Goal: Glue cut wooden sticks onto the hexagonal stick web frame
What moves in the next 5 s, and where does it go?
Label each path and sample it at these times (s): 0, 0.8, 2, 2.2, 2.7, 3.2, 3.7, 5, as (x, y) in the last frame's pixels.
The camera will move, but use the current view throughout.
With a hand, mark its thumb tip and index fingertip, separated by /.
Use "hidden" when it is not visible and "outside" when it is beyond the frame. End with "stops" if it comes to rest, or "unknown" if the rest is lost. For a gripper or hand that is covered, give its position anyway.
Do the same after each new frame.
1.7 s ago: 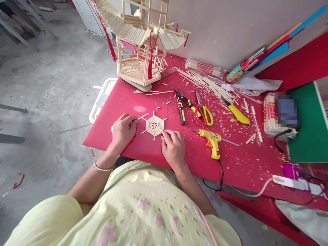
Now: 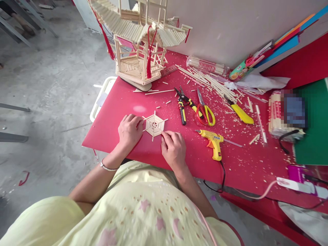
short wooden stick: (147, 118) (148, 118) (138, 113) (147, 104) (160, 98) (161, 91) (169, 86) (179, 98)
black and yellow snips: (184, 103) (184, 103) (184, 103) (184, 103) (184, 103) (200, 96) (183, 120) (175, 120)
left hand: (141, 120)/(143, 122) (143, 121)/(143, 122) (133, 117)/(132, 118) (141, 110)/(138, 112) (154, 104)/(150, 107) (155, 97)/(150, 101) (163, 92)/(158, 97) (174, 107)/(164, 113)
right hand: (165, 140)/(161, 132) (165, 140)/(161, 132) (164, 140)/(161, 132) (178, 126)/(176, 118) (191, 110)/(199, 101) (200, 94)/(191, 103) (177, 136)/(177, 126) (176, 132)/(174, 120)

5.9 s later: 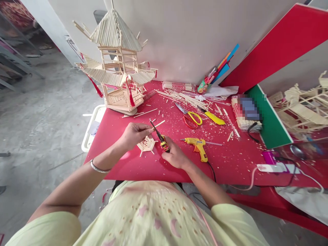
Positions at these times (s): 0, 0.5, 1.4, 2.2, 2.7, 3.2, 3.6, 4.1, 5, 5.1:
short wooden stick: (159, 124) (158, 123) (160, 124) (160, 124) (158, 120) (154, 115) (148, 111) (147, 117) (154, 116) (154, 116)
black and yellow snips: (162, 141) (164, 140) (161, 139) (160, 139) (161, 140) (165, 138) (164, 137) (167, 115) stops
red and yellow scissors: (190, 117) (190, 117) (190, 117) (190, 117) (190, 117) (190, 117) (190, 117) (190, 117) (166, 131) (165, 131)
left hand: (157, 130)/(153, 136) (154, 130)/(153, 131) (154, 130)/(153, 134) (150, 129)/(150, 136) (151, 126)/(152, 129) (156, 117)/(154, 115) (153, 114)/(150, 109) (149, 117)/(148, 117) (160, 120)/(158, 121) (159, 120)/(158, 122)
right hand: (163, 152)/(159, 144) (164, 153)/(161, 146) (159, 148)/(158, 137) (160, 149)/(158, 140) (162, 152)/(159, 142) (166, 154)/(155, 143) (167, 148)/(157, 147) (170, 114)/(174, 108) (160, 137)/(164, 126) (161, 136)/(164, 125)

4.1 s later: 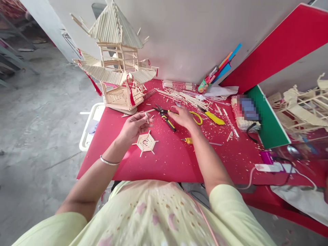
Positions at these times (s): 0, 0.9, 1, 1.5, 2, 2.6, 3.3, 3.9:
short wooden stick: (147, 117) (155, 116) (155, 117) (156, 115) (159, 116) (160, 120) (163, 129) (157, 123)
red and yellow scissors: (192, 116) (167, 132) (166, 132) (165, 130) (166, 133) (170, 131) (179, 126) hidden
left hand: (149, 117)/(148, 117) (160, 121)/(158, 122) (160, 121)/(159, 122) (158, 122)/(161, 121) (160, 124)/(159, 124) (162, 123)/(160, 122) (163, 128)/(160, 130) (160, 125)/(157, 128)
right hand: (170, 114)/(174, 108) (161, 138)/(164, 126) (161, 137)/(164, 125) (165, 138)/(163, 127) (165, 138)/(162, 131) (164, 134)/(163, 131) (167, 128)/(172, 119) unknown

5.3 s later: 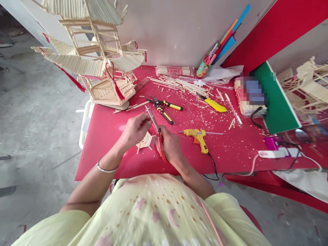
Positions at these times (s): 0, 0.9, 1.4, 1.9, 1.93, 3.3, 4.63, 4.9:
short wooden stick: (149, 112) (133, 124) (129, 125) (138, 126) (139, 126) (145, 129) stops
red and yellow scissors: (158, 131) (188, 105) (191, 107) stops
yellow hot glue gun: (198, 137) (198, 137) (198, 137) (199, 140) (198, 139) (169, 128) stops
left hand: (152, 123)/(151, 125) (135, 125)/(133, 129) (130, 128)/(130, 129) (138, 128)/(138, 130) (140, 127)/(140, 129) (145, 130)/(144, 134) stops
right hand: (158, 136)/(157, 130) (185, 108)/(189, 102) (203, 148)/(205, 140) (194, 148)/(197, 143) (192, 148)/(196, 143) (167, 133)/(172, 134) stops

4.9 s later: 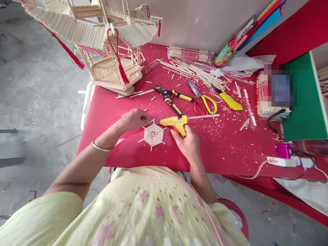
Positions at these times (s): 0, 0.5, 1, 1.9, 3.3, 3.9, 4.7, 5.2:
short wooden stick: (151, 122) (146, 121) (144, 122) (144, 121) (144, 121) (144, 121) (144, 120) (148, 123)
yellow hot glue gun: (176, 123) (166, 117) (157, 118) (154, 118) (150, 117) (150, 118) (152, 120) (175, 121)
left hand: (148, 122)/(147, 125) (145, 122)/(144, 124) (142, 123)/(143, 125) (141, 123)/(143, 125) (141, 123)/(143, 125) (141, 124)/(143, 125) (142, 123)/(143, 124) (146, 124)/(145, 126)
right hand: (172, 130)/(179, 129) (168, 124)/(173, 117) (163, 124)/(167, 116) (161, 124)/(165, 116) (160, 122)/(160, 111) (159, 123)/(162, 117) (159, 127)/(163, 121) (176, 127)/(181, 127)

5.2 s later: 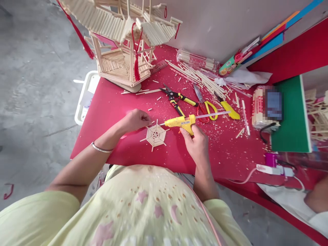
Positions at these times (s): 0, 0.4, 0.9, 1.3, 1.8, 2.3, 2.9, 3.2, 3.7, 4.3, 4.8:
short wooden stick: (152, 122) (152, 122) (153, 123) (155, 121) (152, 124) (154, 126) (154, 126) (154, 127) (155, 129) stops

